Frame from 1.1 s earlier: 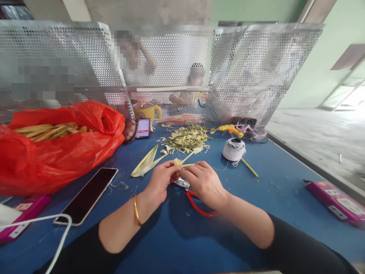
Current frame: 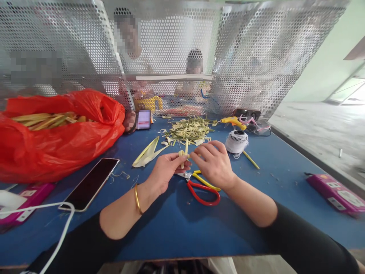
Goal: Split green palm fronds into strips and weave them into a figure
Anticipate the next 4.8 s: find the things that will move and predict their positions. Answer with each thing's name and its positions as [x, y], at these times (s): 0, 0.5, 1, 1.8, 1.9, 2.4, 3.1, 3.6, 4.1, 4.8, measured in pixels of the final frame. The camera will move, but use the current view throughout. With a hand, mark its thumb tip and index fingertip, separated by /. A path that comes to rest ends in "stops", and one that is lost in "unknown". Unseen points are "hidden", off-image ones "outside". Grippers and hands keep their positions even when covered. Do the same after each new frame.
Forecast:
woven palm strip figure: [184, 155] [178, 150] [185, 156] [188, 159] [188, 160] [193, 172] [194, 173] [196, 175] [191, 163] [187, 155]
left hand: [193, 155]/[189, 160] [186, 152]/[182, 153] [193, 157]/[189, 158] [190, 163]/[191, 164] [189, 165]/[192, 164] [189, 174]/[188, 182] [198, 180]/[196, 183] [202, 179]/[194, 186] [195, 167]/[190, 174] [189, 162]/[189, 162]
right hand: [194, 155]/[192, 159] [189, 153]/[186, 158] [192, 151]/[194, 159] [190, 158]/[194, 163] [190, 159]/[191, 159] [193, 165]/[194, 170] [194, 155]/[195, 158] [193, 153]/[198, 156] [191, 156]/[196, 162] [186, 165]/[186, 168]

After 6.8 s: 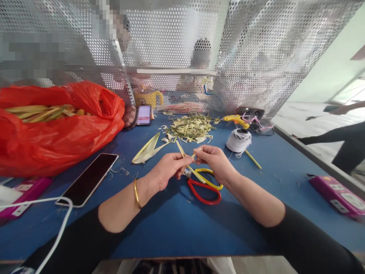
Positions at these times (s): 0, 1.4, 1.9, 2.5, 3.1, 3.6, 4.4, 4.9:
woven palm strip figure: [190, 159] [187, 149] [185, 151] [186, 153] [183, 156] [194, 166] [192, 143] [188, 154]
left hand: [197, 158]/[191, 165] [193, 153]/[193, 150] [189, 153]/[189, 149] [194, 153]/[189, 157] [192, 153]/[188, 157] [203, 166]/[200, 169] [184, 160]/[191, 141] [193, 155]/[194, 155]
right hand: [192, 150]/[197, 157] [184, 162]/[188, 173] [185, 164]/[194, 177] [191, 158]/[197, 170] [192, 158]/[196, 169] [191, 152]/[199, 161] [195, 151]/[197, 163] [192, 160]/[202, 169]

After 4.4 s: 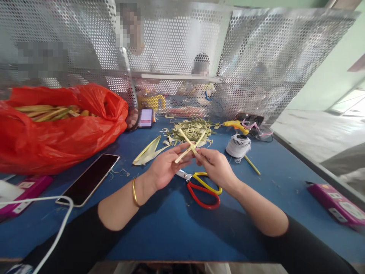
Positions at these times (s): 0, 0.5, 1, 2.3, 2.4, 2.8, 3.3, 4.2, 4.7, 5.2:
woven palm strip figure: [193, 147] [188, 157] [188, 157] [188, 158] [187, 156] [194, 152] [187, 161] [189, 157] stops
left hand: [184, 163]/[192, 145] [193, 159]/[194, 158] [191, 155]/[193, 158] [188, 154]/[194, 158] [186, 151]/[193, 155] [180, 140]/[188, 153] [193, 160]/[192, 160] [193, 155]/[192, 157] [192, 155]/[194, 160] [190, 150]/[196, 159]
right hand: [195, 155]/[197, 166] [192, 163]/[202, 173] [191, 162]/[198, 174] [201, 144]/[200, 148] [196, 152]/[196, 157] [200, 150]/[198, 156] [195, 155]/[195, 160] [192, 160]/[195, 167] [190, 160]/[190, 167] [193, 156]/[191, 161]

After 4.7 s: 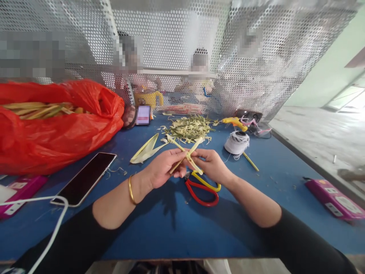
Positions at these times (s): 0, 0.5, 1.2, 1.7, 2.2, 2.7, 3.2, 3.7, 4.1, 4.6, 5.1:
woven palm strip figure: [188, 155] [187, 154] [192, 174] [187, 162] [188, 158] [189, 158] [179, 152] [189, 158] [190, 159] [186, 155] [189, 158]
left hand: [191, 153]/[193, 157] [188, 148]/[194, 156] [201, 175]/[193, 188] [187, 160]/[191, 167] [191, 156]/[192, 160] [191, 158]/[194, 157] [182, 155]/[183, 154] [192, 161]/[191, 167] [195, 164]/[195, 166] [186, 158]/[187, 156] [192, 162]/[186, 158]
right hand: [189, 158]/[189, 164] [191, 154]/[190, 159] [187, 160]/[188, 164] [192, 157]/[191, 163] [191, 160]/[188, 165] [192, 155]/[193, 161] [194, 156]/[187, 154] [193, 154]/[194, 161] [194, 155]/[200, 161] [192, 154]/[193, 155] [190, 156]/[192, 157]

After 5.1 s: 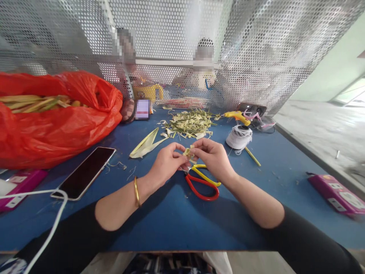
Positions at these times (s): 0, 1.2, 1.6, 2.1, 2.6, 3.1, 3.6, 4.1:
woven palm strip figure: [189, 153] [188, 158] [188, 159] [188, 160] [188, 158] [188, 158] [189, 161] [192, 170]
left hand: [192, 156]/[186, 153] [189, 164]/[186, 157] [188, 164]/[187, 157] [188, 167]/[190, 161] [189, 165]/[190, 160] [191, 165]/[192, 161] [190, 163]/[192, 165] [194, 172]/[190, 176]
right hand: [190, 150]/[192, 152] [188, 158]/[189, 160] [189, 158]/[191, 158] [190, 159]/[191, 152] [194, 159]/[192, 153] [192, 158]/[189, 154] [189, 157]/[191, 158] [191, 164]/[193, 166]

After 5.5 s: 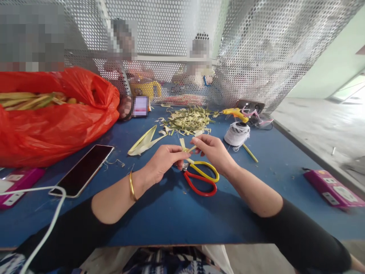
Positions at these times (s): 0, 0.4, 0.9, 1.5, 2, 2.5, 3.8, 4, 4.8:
woven palm strip figure: [186, 151] [187, 153] [183, 141] [179, 139] [181, 146] [186, 156] [187, 156] [188, 158] [181, 141]
left hand: [193, 155]/[186, 164] [195, 156]/[188, 164] [188, 146]/[192, 145] [184, 143]/[185, 141] [189, 145]/[186, 149] [193, 151]/[185, 161] [195, 148]/[189, 161] [196, 155]/[192, 163] [189, 145]/[186, 139]
right hand: [189, 141]/[193, 147] [193, 141]/[196, 146] [180, 148]/[180, 157] [183, 150]/[188, 162] [184, 150]/[190, 162] [191, 142]/[191, 147] [187, 144]/[192, 151] [189, 143]/[193, 149] [184, 156]/[188, 165]

